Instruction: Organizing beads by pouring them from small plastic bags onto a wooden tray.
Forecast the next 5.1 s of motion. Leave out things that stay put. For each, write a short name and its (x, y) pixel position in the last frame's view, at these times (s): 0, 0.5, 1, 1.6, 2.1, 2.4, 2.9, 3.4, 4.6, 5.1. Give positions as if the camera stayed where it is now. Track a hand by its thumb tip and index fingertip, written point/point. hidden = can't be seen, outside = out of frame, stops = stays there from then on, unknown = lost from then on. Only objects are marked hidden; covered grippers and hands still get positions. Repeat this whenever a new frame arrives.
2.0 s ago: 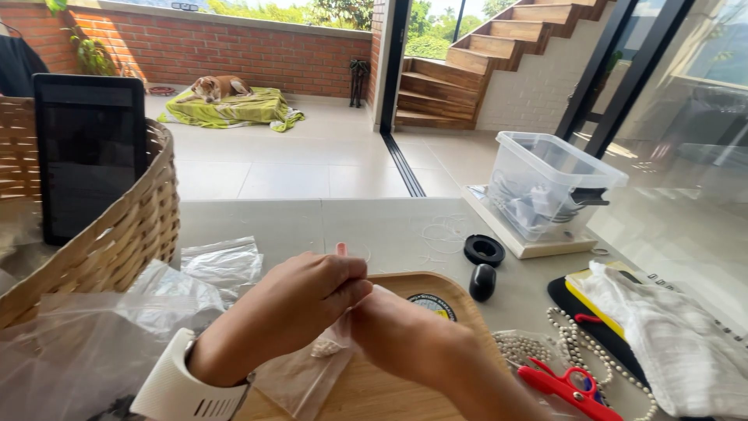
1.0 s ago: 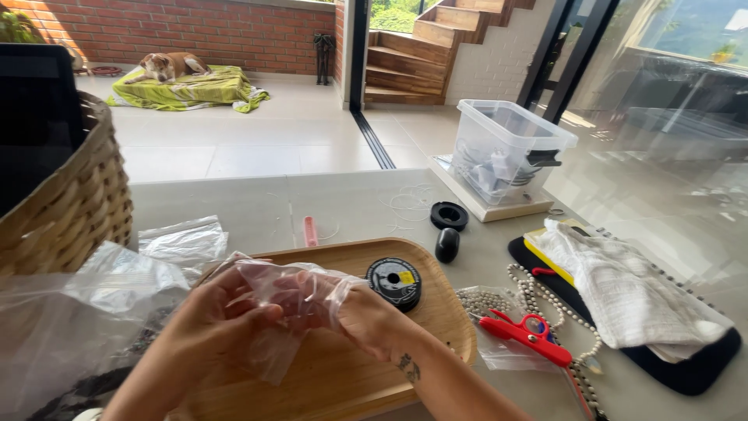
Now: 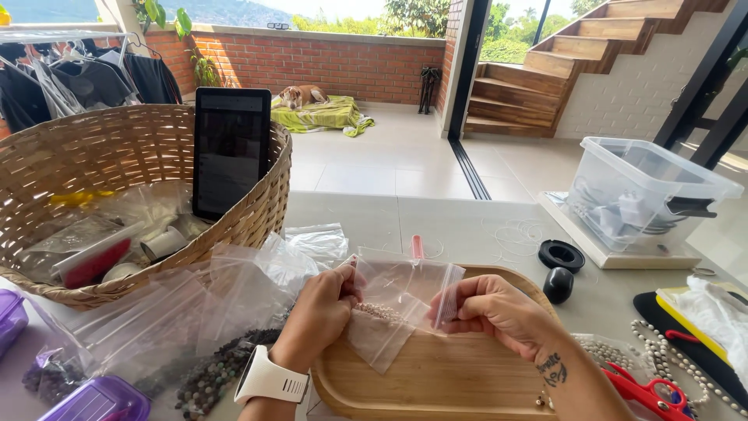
small clear zip bag for pearl beads: (403, 290) (407, 289) (412, 285) (414, 295) (413, 285) (414, 284) (423, 275) (422, 278) (442, 283) (454, 326)
left hand: (345, 303)/(363, 294) (347, 298)/(358, 297) (354, 285)/(362, 257) (352, 282)/(347, 247) (360, 275)/(357, 244) (357, 270)/(351, 240) (380, 268)/(383, 261) (390, 270)/(380, 255) (420, 310)/(415, 298) (412, 280)/(418, 285)
right hand: (455, 314)/(432, 306) (452, 280)/(446, 269) (463, 278)/(462, 277) (448, 298)/(460, 292) (445, 283)/(445, 277) (444, 285)/(445, 281) (442, 295)/(446, 285) (434, 304)/(440, 294) (458, 285)/(451, 256) (456, 270)/(453, 273)

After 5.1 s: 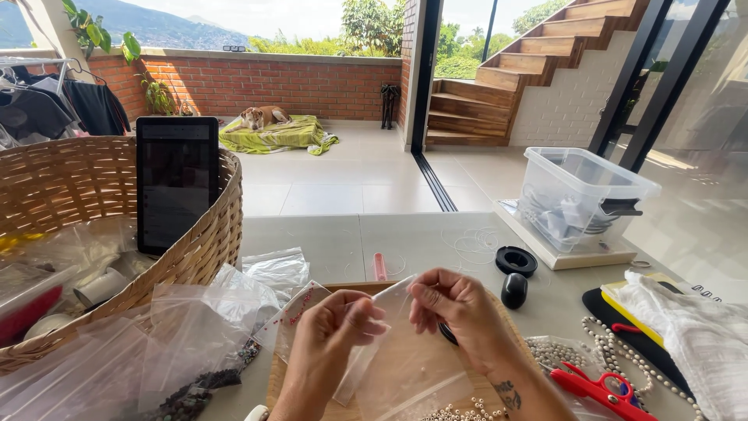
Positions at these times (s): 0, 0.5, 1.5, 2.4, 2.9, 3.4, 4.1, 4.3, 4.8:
small clear zip bag for pearl beads: (407, 351) (389, 356) (389, 265) hidden hidden (595, 172) stops
left hand: (370, 304)/(378, 307) (348, 290)/(368, 306) (375, 320)/(371, 327) unknown
right hand: (414, 288)/(411, 292) (414, 289)/(415, 299) (407, 307)/(413, 319) unknown

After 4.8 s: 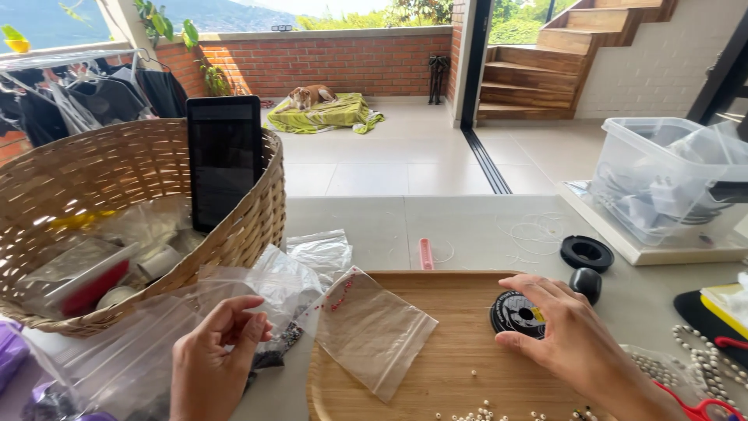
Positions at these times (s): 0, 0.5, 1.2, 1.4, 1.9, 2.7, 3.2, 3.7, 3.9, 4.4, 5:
small clear zip bag for red beads: (368, 330) (368, 330) (369, 308) (367, 312) (370, 311) (404, 320) (406, 305) (405, 301) (406, 295) (383, 296) (367, 279)
left hand: (262, 317)/(262, 306) (261, 316)/(262, 306) (413, 362)/(405, 344) (390, 360)/(402, 359) (409, 357)/(394, 362) (388, 308)/(379, 320) (426, 332)/(419, 333) (335, 283)/(349, 268) (338, 287)/(357, 284) (318, 284)/(328, 280) (318, 272)/(322, 262)
right hand: (499, 338)/(501, 285) (501, 323)/(500, 301) (448, 318)/(444, 307) (449, 321)/(446, 311) (417, 357)/(414, 353) (410, 356)/(426, 361) (447, 326)/(461, 336) (439, 339)/(432, 275) (434, 349)/(437, 269) (423, 341)/(401, 312) (415, 359)/(391, 310)

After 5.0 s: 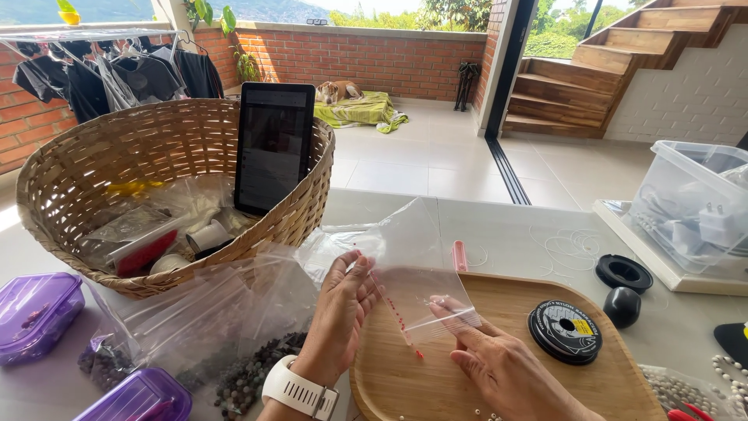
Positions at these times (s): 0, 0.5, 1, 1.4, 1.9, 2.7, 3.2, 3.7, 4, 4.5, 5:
small clear zip bag for red beads: (407, 271) (416, 266) (425, 269) (426, 269) (427, 260) (433, 260) (441, 265) (441, 265) (446, 251) (461, 257) (461, 270)
left hand: (365, 258)/(365, 249) (350, 254)/(359, 248) (347, 254)/(372, 247) (348, 253)/(369, 248) (357, 257)/(381, 252) (362, 259)/(382, 252) (420, 294)/(410, 276) (433, 304)/(423, 280) (444, 319)/(431, 305) (444, 325)/(436, 298) (439, 308)/(435, 291)
right hand: (453, 353)/(433, 302) (448, 353)/(435, 301) (449, 353)/(432, 308) (449, 353)/(432, 309) (450, 354)/(434, 297) (453, 354)/(433, 301) (452, 361)/(441, 317) (486, 318)/(493, 287) (491, 312)/(488, 301) (489, 320)/(489, 321) (478, 331)/(480, 334)

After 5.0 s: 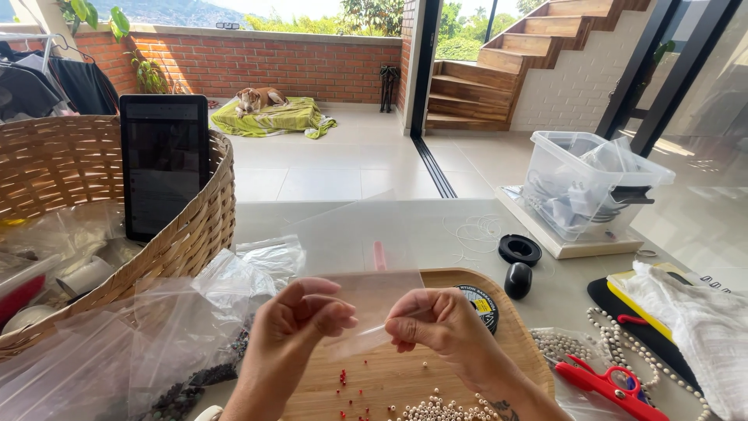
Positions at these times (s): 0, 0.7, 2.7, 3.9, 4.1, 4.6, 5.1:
small clear zip bag for red beads: (356, 271) (416, 226) (605, 152) (620, 158) stops
left hand: (343, 312)/(341, 296) (324, 296)/(324, 280) (306, 335)/(310, 311) (293, 292)/(296, 281) (283, 286)/(288, 277) (269, 277)/(289, 286) (306, 297)/(315, 297)
right hand: (385, 327)/(388, 330) (432, 257)/(419, 236) (593, 158)/(599, 160) (527, 252)/(525, 245) (543, 260)/(540, 254) (516, 269)/(514, 263) (459, 338)/(447, 272)

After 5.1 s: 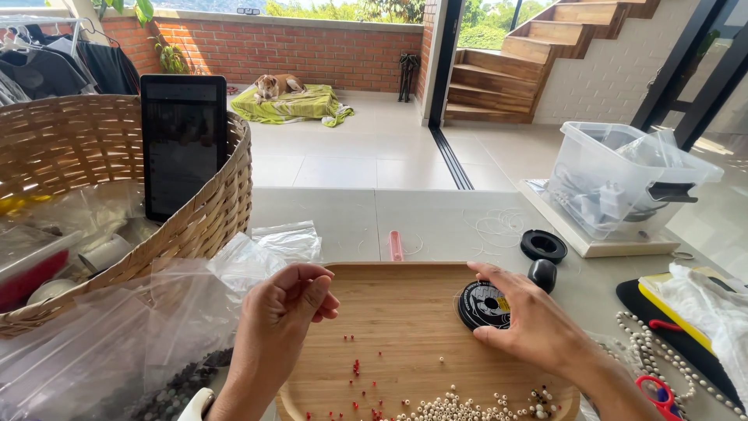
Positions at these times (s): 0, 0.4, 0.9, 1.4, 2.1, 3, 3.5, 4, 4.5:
black spool of nylon thread: (485, 306) (431, 342) (438, 324) (494, 284) (476, 294) stops
left hand: (324, 283)/(333, 283) (410, 347)/(411, 295) (406, 352)/(410, 330) (358, 312)/(362, 308) (340, 301)/(345, 298) (331, 293)/(337, 289) (328, 292)/(332, 289) (323, 288)/(328, 286) (324, 288)/(327, 285)
right hand: (477, 332)/(468, 264) (419, 394)/(425, 289) (427, 370)/(446, 270) (476, 315)/(501, 230) (476, 319)/(485, 278) (512, 326)/(508, 305) (533, 321)/(517, 320) (536, 327)/(512, 307) (520, 329)/(517, 284)

